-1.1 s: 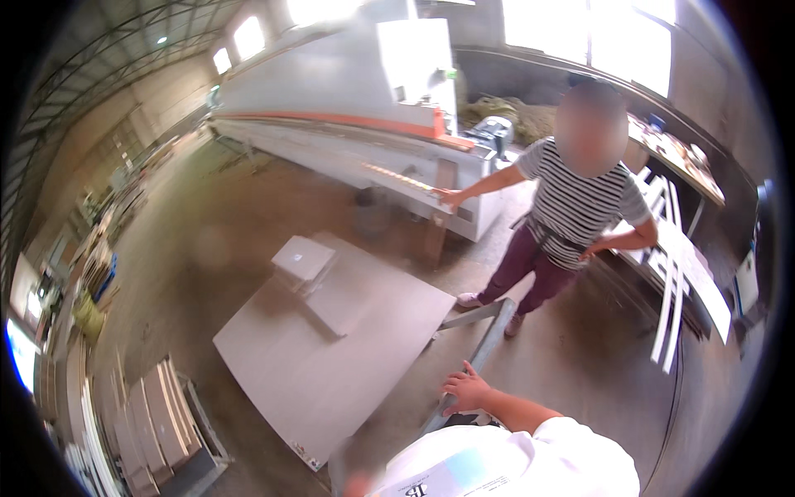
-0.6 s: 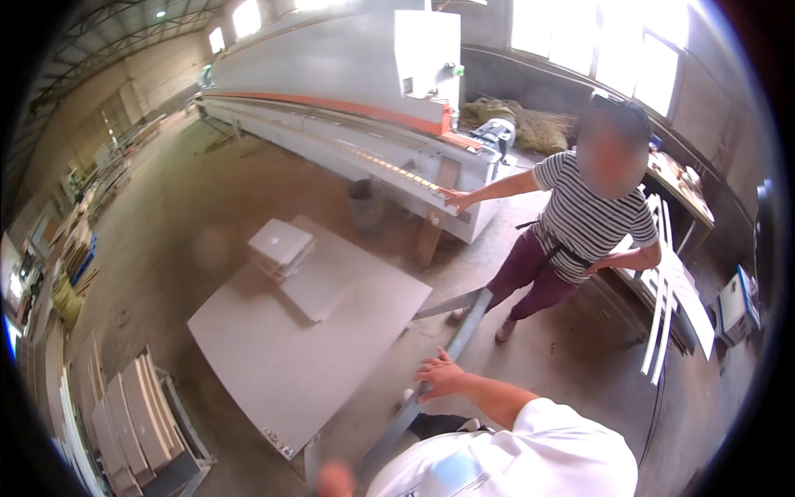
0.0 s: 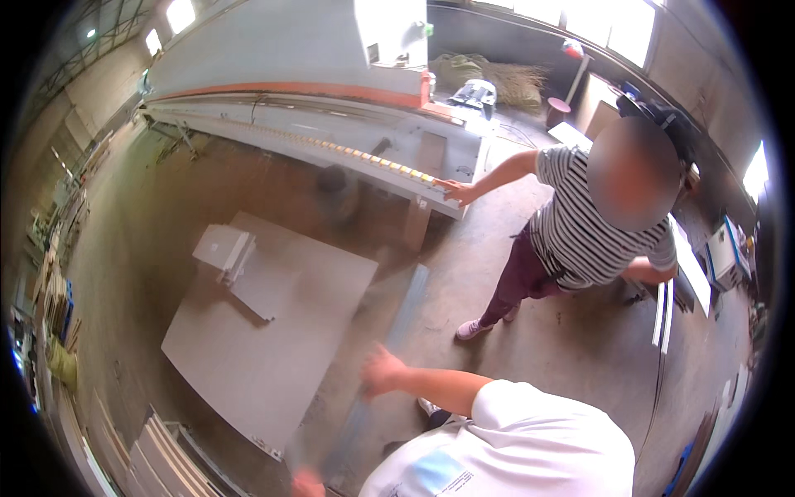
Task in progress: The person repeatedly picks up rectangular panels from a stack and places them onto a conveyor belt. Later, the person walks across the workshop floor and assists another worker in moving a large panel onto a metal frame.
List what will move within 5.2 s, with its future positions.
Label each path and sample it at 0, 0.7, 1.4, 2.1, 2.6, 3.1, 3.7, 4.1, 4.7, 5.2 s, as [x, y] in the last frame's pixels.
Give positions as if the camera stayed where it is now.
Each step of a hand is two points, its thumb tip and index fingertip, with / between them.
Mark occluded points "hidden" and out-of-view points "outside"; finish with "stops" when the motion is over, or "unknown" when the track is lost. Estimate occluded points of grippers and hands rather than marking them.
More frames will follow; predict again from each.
metal trolley loaded with panels: [280, 333] [180, 303] [144, 255] [122, 248] [117, 230] [100, 233] [93, 231] [91, 223] [75, 239] [77, 217]
left hand: [311, 473]/[309, 474] [213, 403]/[216, 407] [172, 313]/[176, 321] [134, 277]/[134, 280] [169, 277]/[172, 283] [163, 256]/[167, 259] [119, 260]/[123, 262] [115, 248]/[118, 250] [102, 247]/[104, 248] [95, 244]/[97, 246]
right hand: [369, 400]/[368, 380] [251, 336]/[255, 318] [198, 261]/[205, 253] [170, 235]/[164, 230] [145, 225]/[143, 222] [125, 224]/[125, 221] [116, 223]/[115, 222] [110, 220]/[109, 219] [89, 233]/[88, 234] [87, 219]/[87, 219]

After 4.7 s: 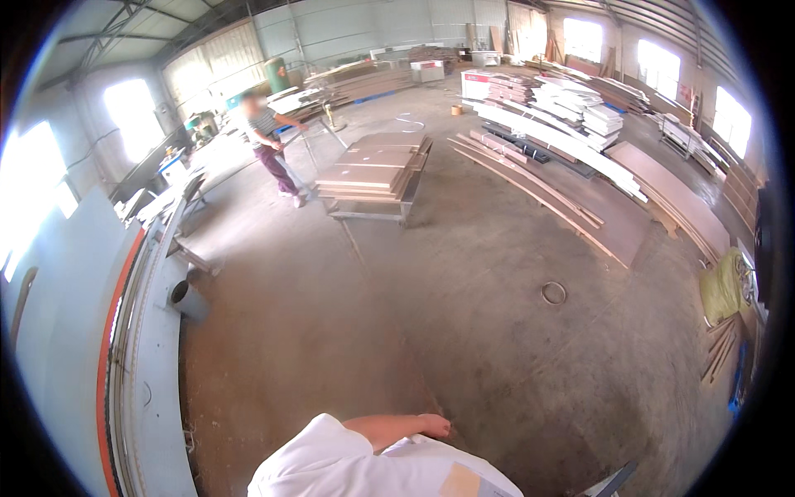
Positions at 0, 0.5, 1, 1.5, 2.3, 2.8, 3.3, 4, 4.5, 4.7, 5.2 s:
left hand: [446, 435]/[443, 435] [518, 478]/[513, 477] outside unknown

